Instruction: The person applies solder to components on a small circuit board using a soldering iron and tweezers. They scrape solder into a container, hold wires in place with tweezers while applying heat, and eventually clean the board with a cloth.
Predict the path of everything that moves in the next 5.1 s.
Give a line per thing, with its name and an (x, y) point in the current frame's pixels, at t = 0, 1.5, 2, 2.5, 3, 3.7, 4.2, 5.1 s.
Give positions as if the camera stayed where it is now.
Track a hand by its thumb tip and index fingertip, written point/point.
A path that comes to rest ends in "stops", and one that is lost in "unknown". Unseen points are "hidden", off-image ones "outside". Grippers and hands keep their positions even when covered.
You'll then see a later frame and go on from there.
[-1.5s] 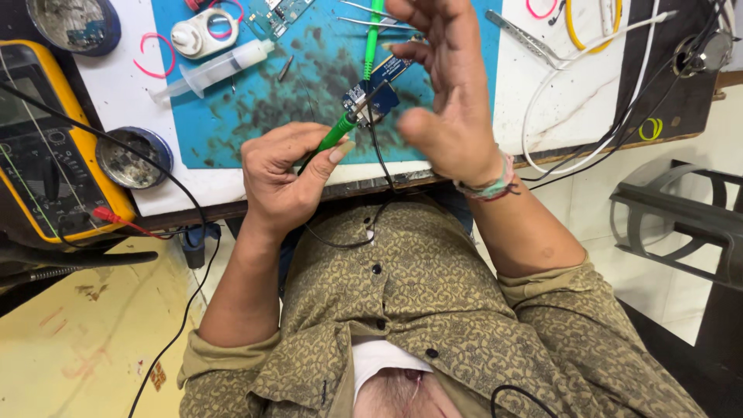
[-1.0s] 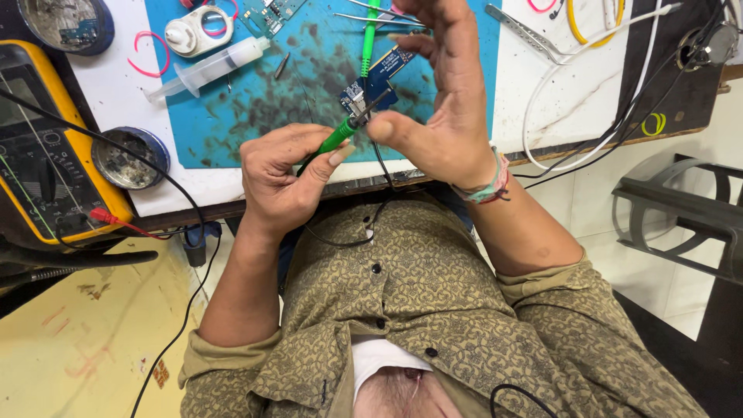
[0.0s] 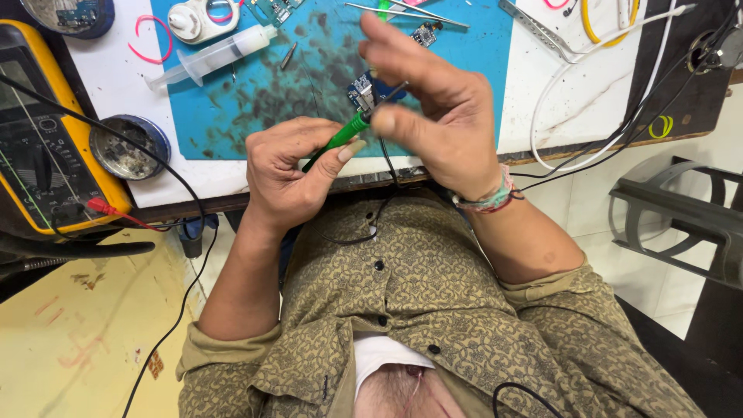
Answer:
green-handled corded soldering iron: (352, 128) (360, 133) (360, 131) (361, 134) (361, 135) (362, 129) (360, 117) (412, 134)
left hand: (350, 145)/(352, 136) (354, 151)/(356, 142) (356, 150)/(357, 141) (355, 151)/(357, 140) (356, 151)/(358, 142) (354, 155)/(349, 131) (343, 150)/(345, 132) (364, 176)/(362, 123)
right hand: (380, 120)/(375, 77) (397, 112)/(392, 107) (393, 119)/(387, 91) (392, 116)/(386, 107) (391, 115)/(385, 106) (398, 113)/(391, 104) (398, 96)/(392, 92) (428, 115)/(446, 106)

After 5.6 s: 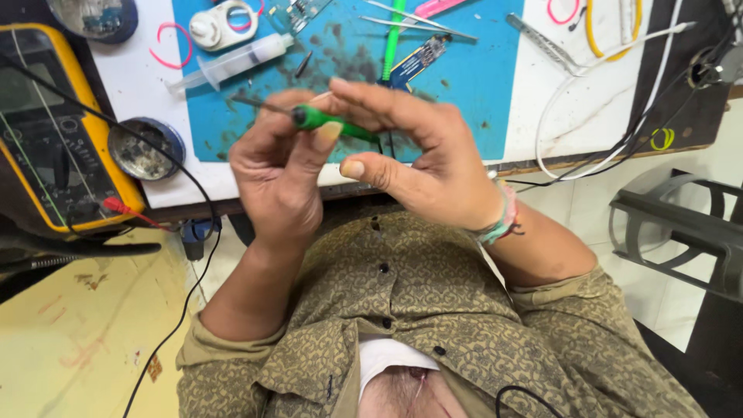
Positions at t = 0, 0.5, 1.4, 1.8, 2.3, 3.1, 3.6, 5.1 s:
green-handled corded soldering iron: (319, 120) (388, 168) (378, 162) (376, 163) (373, 162) (372, 159) (372, 158) (372, 149)
left hand: (334, 138)/(329, 117) (355, 176)/(352, 153) (351, 166)/(349, 148) (348, 169)/(345, 152) (346, 168)/(344, 151) (346, 164)/(340, 148) (343, 161)/(337, 146) (352, 155)/(349, 144)
right hand: (347, 162)/(338, 83) (406, 182)/(397, 156) (388, 175)/(383, 152) (384, 176)/(381, 152) (385, 175)/(380, 152) (385, 174)/(382, 150) (385, 173)/(383, 150) outside

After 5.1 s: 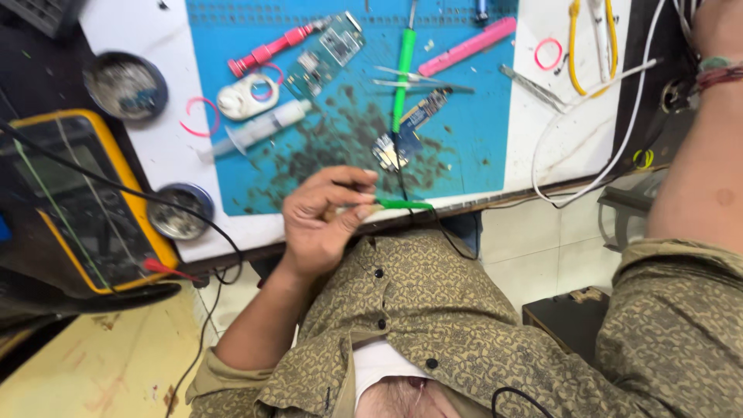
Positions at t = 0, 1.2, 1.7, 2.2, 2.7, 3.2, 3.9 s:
green-handled corded soldering iron: (388, 203) (372, 212) (368, 204) (371, 200) (371, 201) (371, 203) (372, 217)
left hand: (370, 210)/(368, 200) (354, 209)/(354, 204) (351, 202)/(350, 195) (353, 201)/(353, 192) (352, 200)/(352, 191) (352, 202)/(352, 193) (351, 212)/(351, 203)
right hand: outside outside outside outside outside outside (381, 239)/(383, 209)

